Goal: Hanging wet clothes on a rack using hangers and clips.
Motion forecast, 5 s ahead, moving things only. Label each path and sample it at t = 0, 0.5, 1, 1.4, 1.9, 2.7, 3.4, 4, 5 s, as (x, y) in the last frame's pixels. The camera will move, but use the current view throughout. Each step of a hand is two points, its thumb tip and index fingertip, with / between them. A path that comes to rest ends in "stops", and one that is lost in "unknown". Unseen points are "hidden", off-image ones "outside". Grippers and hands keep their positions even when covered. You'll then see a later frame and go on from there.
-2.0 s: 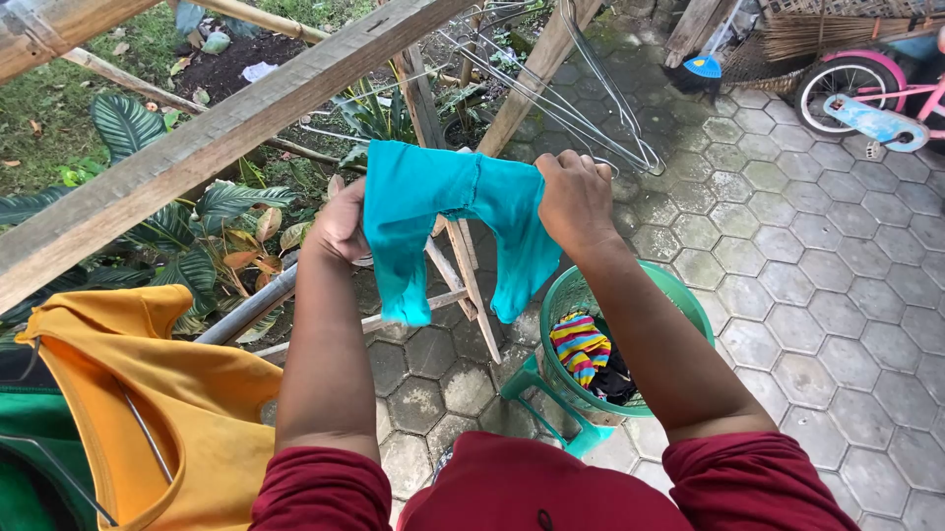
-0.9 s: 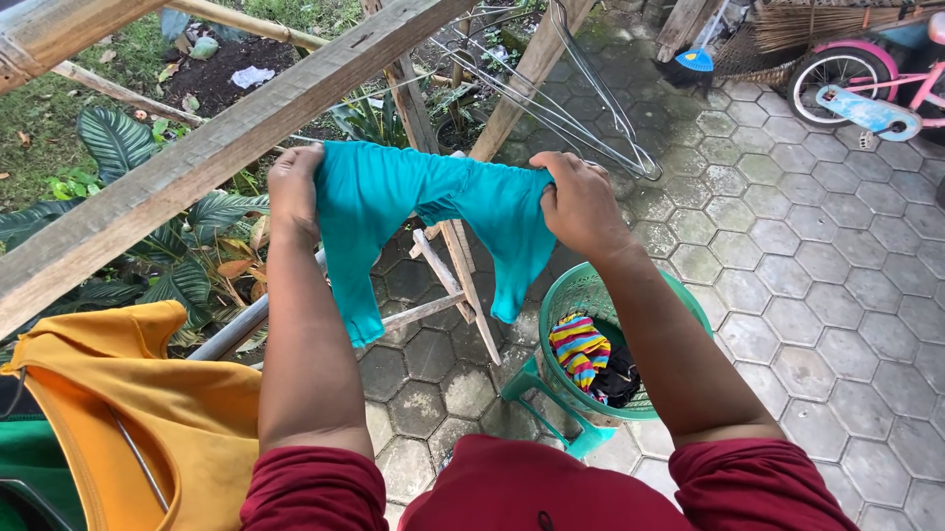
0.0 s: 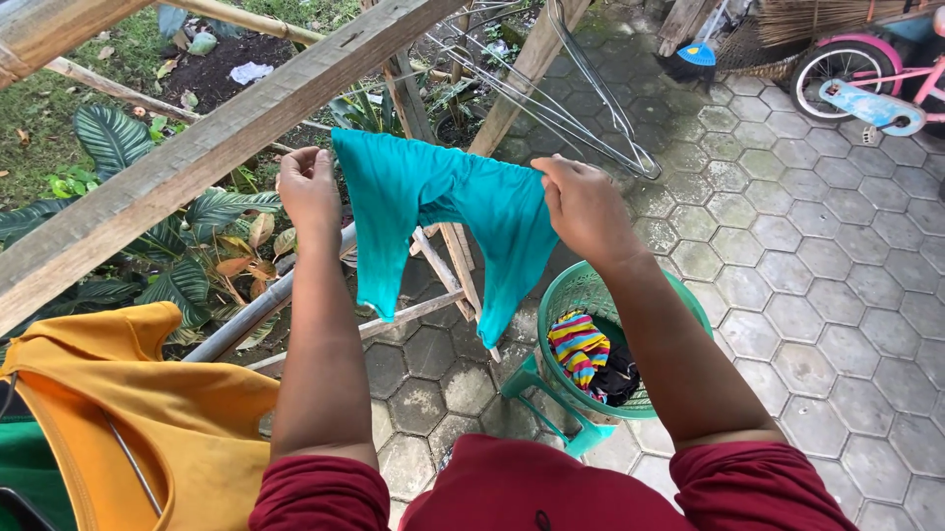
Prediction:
teal child's pants: (443, 195) (473, 192) (447, 177) (453, 194) (446, 202) (455, 205) (432, 192) (435, 181) (420, 192)
wire hanger with clips: (480, 86) (498, 117) (443, 170) (434, 166) (418, 163) (419, 175) (416, 175) (418, 160) (407, 163)
left hand: (325, 151)/(318, 153) (449, 171)/(440, 156) (453, 243)/(459, 220) (435, 244)/(435, 237) (420, 252)/(413, 265) (417, 277)/(420, 258) (418, 285)/(417, 268) (431, 292)/(425, 280) (418, 287)/(415, 270)
right hand: (545, 178)/(536, 161) (546, 198)/(542, 160) (467, 283)/(449, 240) (495, 232)/(488, 205) (471, 229)/(467, 232) (480, 178)/(480, 159) (427, 76)/(423, 82) (419, 73)/(419, 80) (433, 152)/(432, 162)

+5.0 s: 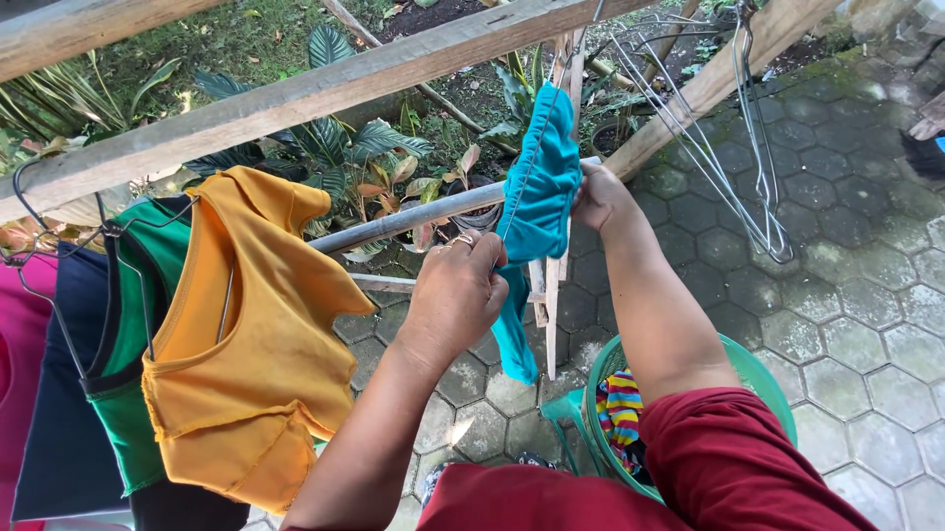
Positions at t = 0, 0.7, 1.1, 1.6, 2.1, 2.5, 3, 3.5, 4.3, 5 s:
teal child's pants: (539, 192) (523, 202) (535, 207) (546, 209) (544, 207) (539, 212) (550, 195) (554, 187) (611, 238) (592, 221)
wire hanger with clips: (532, 162) (536, 166) (543, 172) (553, 184) (543, 180) (537, 179) (542, 166) (554, 177) (691, 196) (684, 161)
left hand: (493, 278)/(497, 262) (494, 278)/(496, 263) (490, 283)/(505, 255) (498, 286)/(517, 262) (497, 284)/(514, 260) (497, 281)/(510, 261) (503, 292)/(513, 274) (530, 303)/(537, 282) (587, 155)/(579, 134) (573, 103)/(544, 80)
right hand: (572, 158)/(567, 168) (558, 160)/(558, 172) (542, 190)/(524, 196) (540, 227)/(537, 239) (531, 240)/(523, 241) (571, 136)/(567, 115) (578, 76)/(577, 77) (587, 75)/(589, 63) (623, 234)/(635, 226) (623, 278)/(634, 245)

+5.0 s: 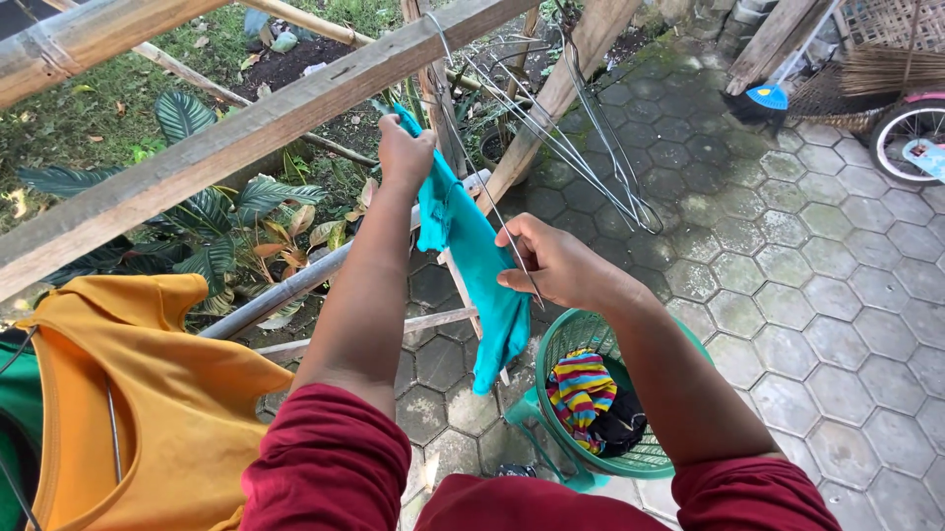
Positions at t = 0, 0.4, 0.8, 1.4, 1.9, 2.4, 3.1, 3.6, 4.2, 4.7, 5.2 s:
teal child's pants: (465, 236) (460, 212) (447, 210) (397, 245) (384, 315) (447, 257) (435, 240) stops
wire hanger with clips: (480, 184) (482, 176) (472, 178) (440, 206) (447, 234) (456, 246) stops
multicolored striped garment: (580, 392) (580, 392) (580, 392) (580, 392) (580, 392) (580, 392) (566, 414) (580, 417) (598, 373) (666, 441) outside
left hand: (428, 130)/(396, 115) (398, 110)/(400, 122) (380, 102)/(380, 117) (412, 221)/(444, 231) (438, 214)/(435, 193) (439, 257)/(442, 254) (558, 418)/(559, 404) (569, 416)/(567, 391) (602, 408)/(607, 393) (593, 466)/(597, 429) (411, 520)/(289, 384)
right hand: (498, 282)/(501, 250) (507, 285)/(508, 254) (498, 289)/(500, 266) (468, 283)/(464, 249) (476, 289)/(469, 252) (502, 283)/(490, 259) (569, 396)/(571, 398) (587, 442)/(583, 426) (607, 361)/(619, 360) (752, 411)/(754, 397) (484, 397)/(505, 377)

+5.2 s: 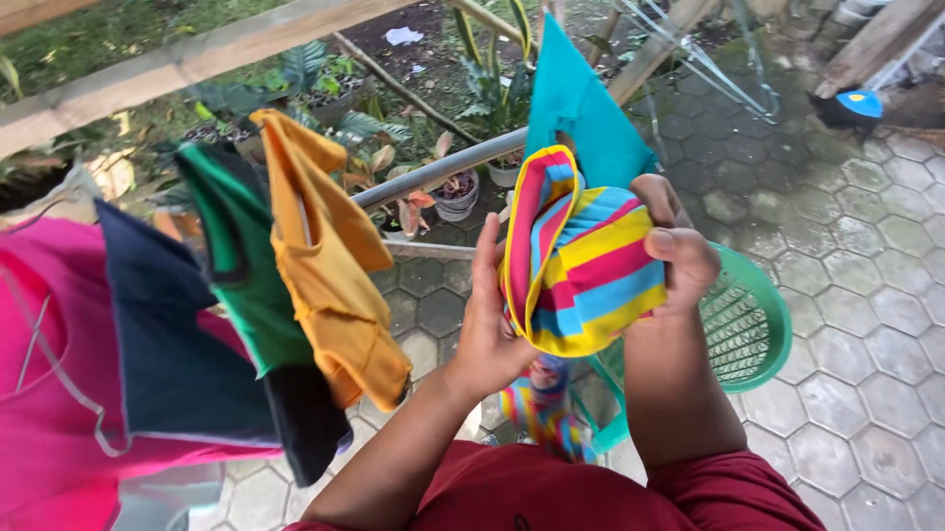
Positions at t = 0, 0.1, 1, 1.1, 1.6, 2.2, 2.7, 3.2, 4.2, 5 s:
multicolored striped garment: (579, 268) (549, 261) (497, 224) (495, 219) (485, 198) (512, 205) (514, 212) (490, 171) (493, 169) (536, 145)
left hand: (570, 334)/(492, 217) (538, 329)/(471, 217) (443, 220)/(445, 193) (444, 218)/(445, 193) (455, 197)/(463, 180) (399, 189)/(440, 172) (402, 171)/(450, 150) (398, 138)/(452, 116) (378, 149)/(424, 122) (516, 185)/(501, 164)
right hand: (661, 235)/(668, 235) (624, 219)/(634, 224) (548, 196)/(568, 192) (539, 203)/(559, 199) (470, 218)/(465, 168) (538, 129)/(504, 134) (535, 148)/(511, 148) (485, 199)/(478, 154) (529, 163)/(509, 162) (562, 65)/(547, 64)

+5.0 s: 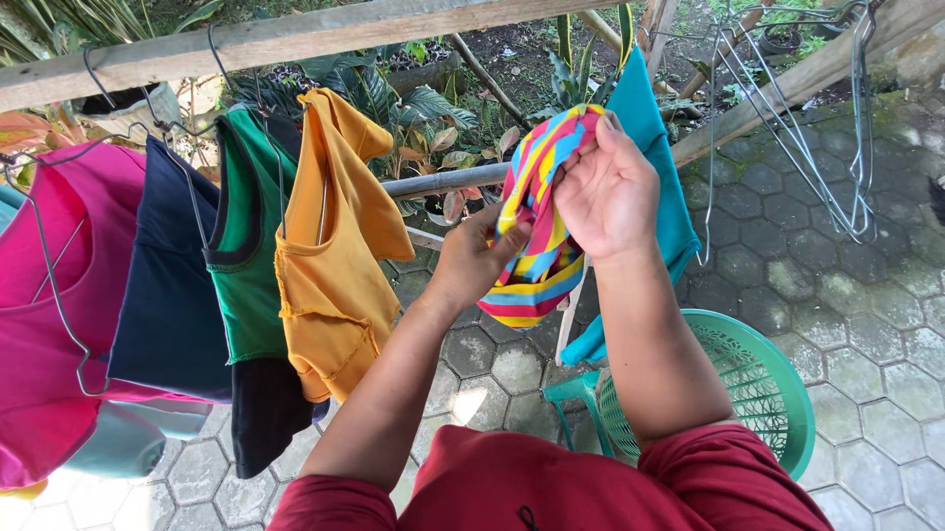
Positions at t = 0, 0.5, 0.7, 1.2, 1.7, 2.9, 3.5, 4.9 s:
multicolored striped garment: (543, 221) (494, 238) (470, 238) (462, 231) (480, 237) (551, 237) (495, 254) (476, 279)
left hand: (532, 233)/(525, 203) (450, 162)/(483, 154) (425, 157)/(469, 159) (413, 153)/(463, 148) (388, 153)/(452, 138) (489, 234)/(476, 233) (452, 198)/(442, 210) (411, 170)/(463, 162)
right hand: (609, 122)/(592, 118) (539, 161)/(542, 143) (501, 210)/(497, 199) (480, 261)/(472, 241) (555, 203)/(541, 201) (668, 151)/(648, 145) (589, 171)/(585, 170) (533, 253)/(519, 243)

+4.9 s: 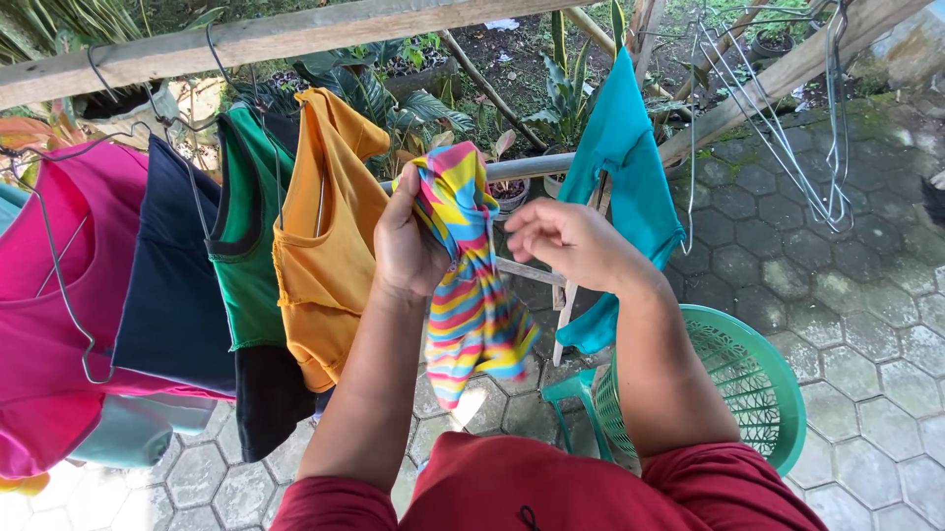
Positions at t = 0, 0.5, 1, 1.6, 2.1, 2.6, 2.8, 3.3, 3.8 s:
multicolored striped garment: (470, 273) (471, 279) (480, 265) (493, 258) (489, 263) (481, 207) (471, 221) (478, 241) (539, 267)
left hand: (404, 165)/(456, 157) (442, 187)/(475, 182) (431, 183)/(467, 181) (467, 201)/(503, 202) (477, 194)/(492, 183) (429, 167)/(460, 153) (434, 153)/(463, 136) (438, 155)/(453, 153) (509, 272)/(519, 253)
right hand: (526, 248)/(513, 238) (488, 262)/(477, 239) (499, 227)/(489, 210) (566, 156)/(562, 163) (547, 168)/(549, 165) (563, 161)/(565, 159) (527, 183)/(547, 152) (512, 199)/(495, 198) (604, 137)/(574, 144)

